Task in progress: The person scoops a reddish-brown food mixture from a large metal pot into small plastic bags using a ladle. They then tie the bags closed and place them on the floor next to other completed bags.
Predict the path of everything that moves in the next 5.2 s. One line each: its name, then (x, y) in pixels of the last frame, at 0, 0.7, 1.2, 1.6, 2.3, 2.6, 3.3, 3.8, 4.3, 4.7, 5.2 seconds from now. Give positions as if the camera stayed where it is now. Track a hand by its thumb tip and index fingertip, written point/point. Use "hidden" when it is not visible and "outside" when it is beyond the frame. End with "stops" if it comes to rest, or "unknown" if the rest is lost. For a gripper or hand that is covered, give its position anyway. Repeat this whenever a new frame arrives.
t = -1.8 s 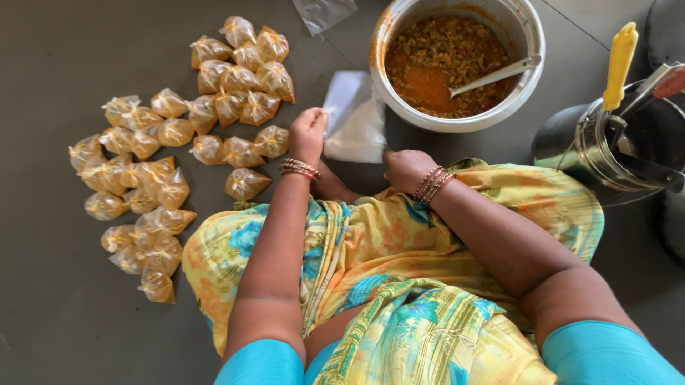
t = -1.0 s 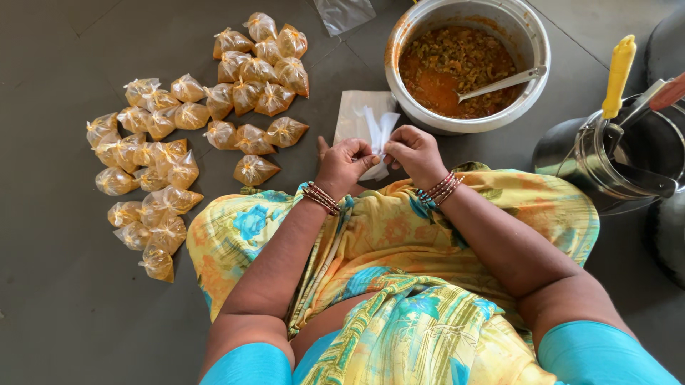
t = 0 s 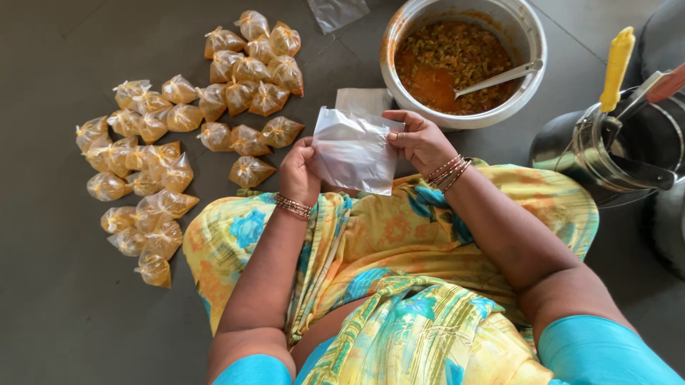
small plastic bag: (355, 150) (393, 158) (376, 149) (371, 169) (283, 131) (289, 128) (286, 131) (286, 130) (288, 129) (292, 130) (299, 131)
stack of flat plastic bags: (363, 102) (363, 102) (363, 102) (363, 102) (374, 128) (373, 135) (352, 133) (309, 66) (325, 100) (336, 94) (336, 94)
loose clear plastic bags: (422, 150) (422, 150) (422, 150) (422, 150) (422, 150) (422, 150) (422, 150) (422, 150) (422, 150) (393, 143) (373, 137)
left hand: (308, 149)/(316, 140) (395, 159)/(380, 159) (367, 160)/(363, 147) (348, 168)/(349, 161) (252, 132)/(254, 133) (261, 130)/(262, 131) (257, 132)/(258, 134) (259, 133)/(260, 134) (261, 130)/(261, 131) (264, 130)/(265, 131) (272, 129)/(271, 130)
right hand: (390, 136)/(383, 117) (390, 132)/(391, 118) (382, 157)/(386, 155) (388, 161)/(388, 164) (390, 96)/(378, 66) (393, 115)/(389, 91) (376, 104)/(373, 85) (351, 68)/(348, 67) (374, 115)/(369, 104) (400, 133)/(408, 128) (399, 113)/(399, 98)

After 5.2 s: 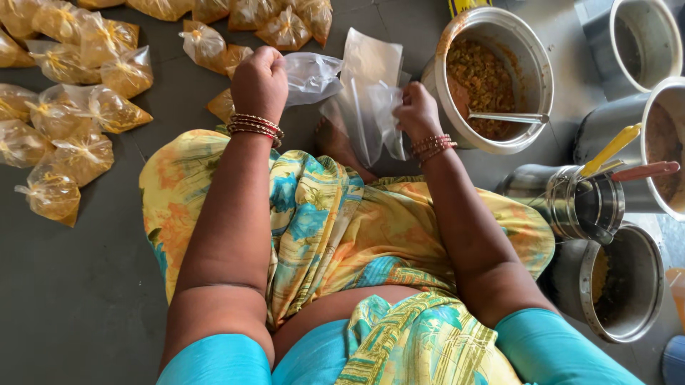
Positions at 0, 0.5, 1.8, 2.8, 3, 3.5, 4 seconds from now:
small plastic bag: (311, 78) (320, 61) (365, 147) (366, 129) (377, 122) (408, 110) (380, 115)
loose clear plastic bags: (370, 123) (419, 88) stops
left hand: (281, 58)/(278, 59) (283, 47)/(284, 48) (371, 137)/(366, 118) (343, 119)/(346, 110) (344, 106)/(346, 94) (375, 136)/(375, 117) (352, 131)/(373, 98)
right hand: (395, 111)/(399, 97) (411, 91)/(413, 74) (375, 150)/(383, 146) (396, 131)/(400, 120) (420, 136)/(417, 123) (436, 168)/(446, 146) (409, 139)/(408, 126)

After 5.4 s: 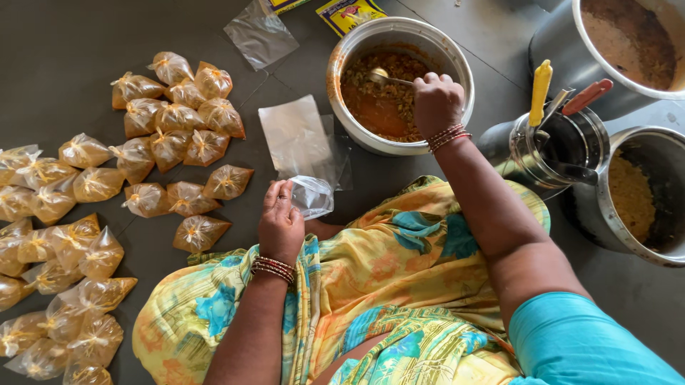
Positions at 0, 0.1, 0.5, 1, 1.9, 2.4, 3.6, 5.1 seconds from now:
small plastic bag: (310, 197) (309, 197) (305, 195) (303, 198) (343, 118) (366, 101) (339, 93) (337, 97)
steel ladle: (400, 81) (393, 82) (414, 122) (403, 132) (415, 114) (453, 109) (380, 137) (385, 132)
left hand: (293, 207)/(290, 181) (291, 207)/(289, 181) (286, 207)/(285, 181) (282, 205)/(282, 180) (332, 104)/(334, 94) (368, 93)/(358, 64) (335, 93)/(329, 56) (330, 94)/(324, 59)
right hand: (420, 92)/(418, 91) (413, 92)/(410, 90) (435, 116)/(433, 119) (414, 126)/(417, 129) (412, 129)/(406, 123) (445, 124)/(437, 114) (379, 135)/(377, 136) (399, 131)/(399, 132)

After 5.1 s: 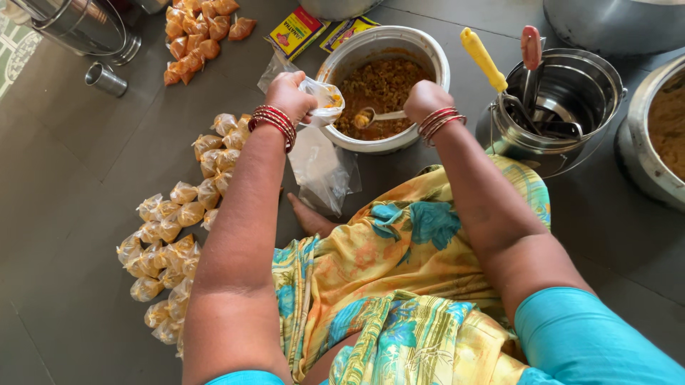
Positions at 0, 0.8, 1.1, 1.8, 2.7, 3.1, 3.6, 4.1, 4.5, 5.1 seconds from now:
small plastic bag: (323, 102) (345, 92) (337, 89) (334, 121) (331, 182) (322, 188) (319, 188) (316, 194) (323, 185) (327, 180)
steel ladle: (387, 115) (370, 92) (368, 81) (396, 117) (407, 95) stops
left hand: (312, 103)/(304, 74) (338, 94)/(328, 64) (330, 87)/(317, 59) (328, 130)/(317, 96) (324, 186)/(320, 169) (314, 187)/(316, 184) (309, 186)/(304, 180) (298, 186)/(297, 185) (314, 185)/(313, 185) (313, 187)/(313, 186)
right hand: (416, 106)/(419, 107) (396, 94)/(393, 92) (399, 83)/(395, 81) (417, 107)/(420, 107) (340, 170)/(334, 159) (327, 182)/(320, 170) (336, 180)/(331, 168) (331, 187)/(325, 176) (336, 179)/(329, 167) (340, 166)/(333, 156)

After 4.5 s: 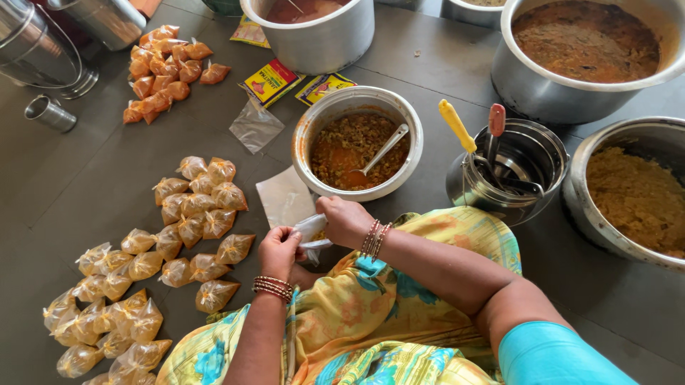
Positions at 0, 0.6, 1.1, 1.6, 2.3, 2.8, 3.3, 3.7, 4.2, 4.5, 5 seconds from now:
small plastic bag: (311, 232) (316, 227) (316, 231) (316, 238) (317, 239) (321, 246) (325, 252) (321, 256) (313, 291) (215, 175) (255, 263)
left hand: (299, 232)/(298, 232) (300, 234)/(298, 233) (299, 234)/(300, 229) (289, 246)/(290, 242) (299, 247)/(291, 228) (308, 243)/(304, 243) (310, 252)/(301, 252) (305, 254)/(292, 259) (292, 280)/(292, 294) (219, 233)/(224, 239) (251, 249)/(258, 248)
right hand: (327, 226)/(320, 214) (332, 214)/(324, 204) (334, 216)/(321, 204) (337, 219)/(328, 208) (336, 229)/(324, 220) (340, 233)/(337, 228) (346, 241)/(355, 235) (338, 253)/(355, 252) (339, 286)/(350, 288) (259, 205)/(267, 211) (289, 260)/(295, 255)

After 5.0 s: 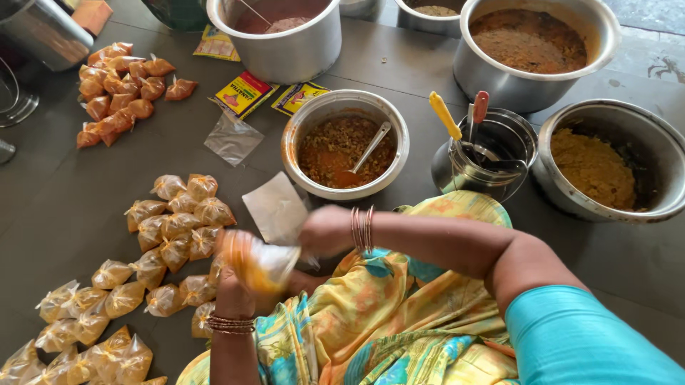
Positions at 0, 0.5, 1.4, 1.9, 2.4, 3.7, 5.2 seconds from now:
small plastic bag: (260, 265) (257, 206) (282, 243) (286, 246) (299, 239) (302, 252) (331, 261)
left hand: (250, 254)/(258, 252) (261, 249)/(267, 255) (258, 246)/(261, 259) (265, 243)/(263, 249) (287, 250)/(287, 236) (294, 250)/(304, 254) (315, 255)/(310, 248)
right hand: (299, 253)/(303, 248) (296, 227)/(299, 225) (313, 234)/(308, 238) (305, 251)/(309, 248) (312, 222)/(307, 222) (315, 265)/(303, 257) (316, 245)/(310, 244)

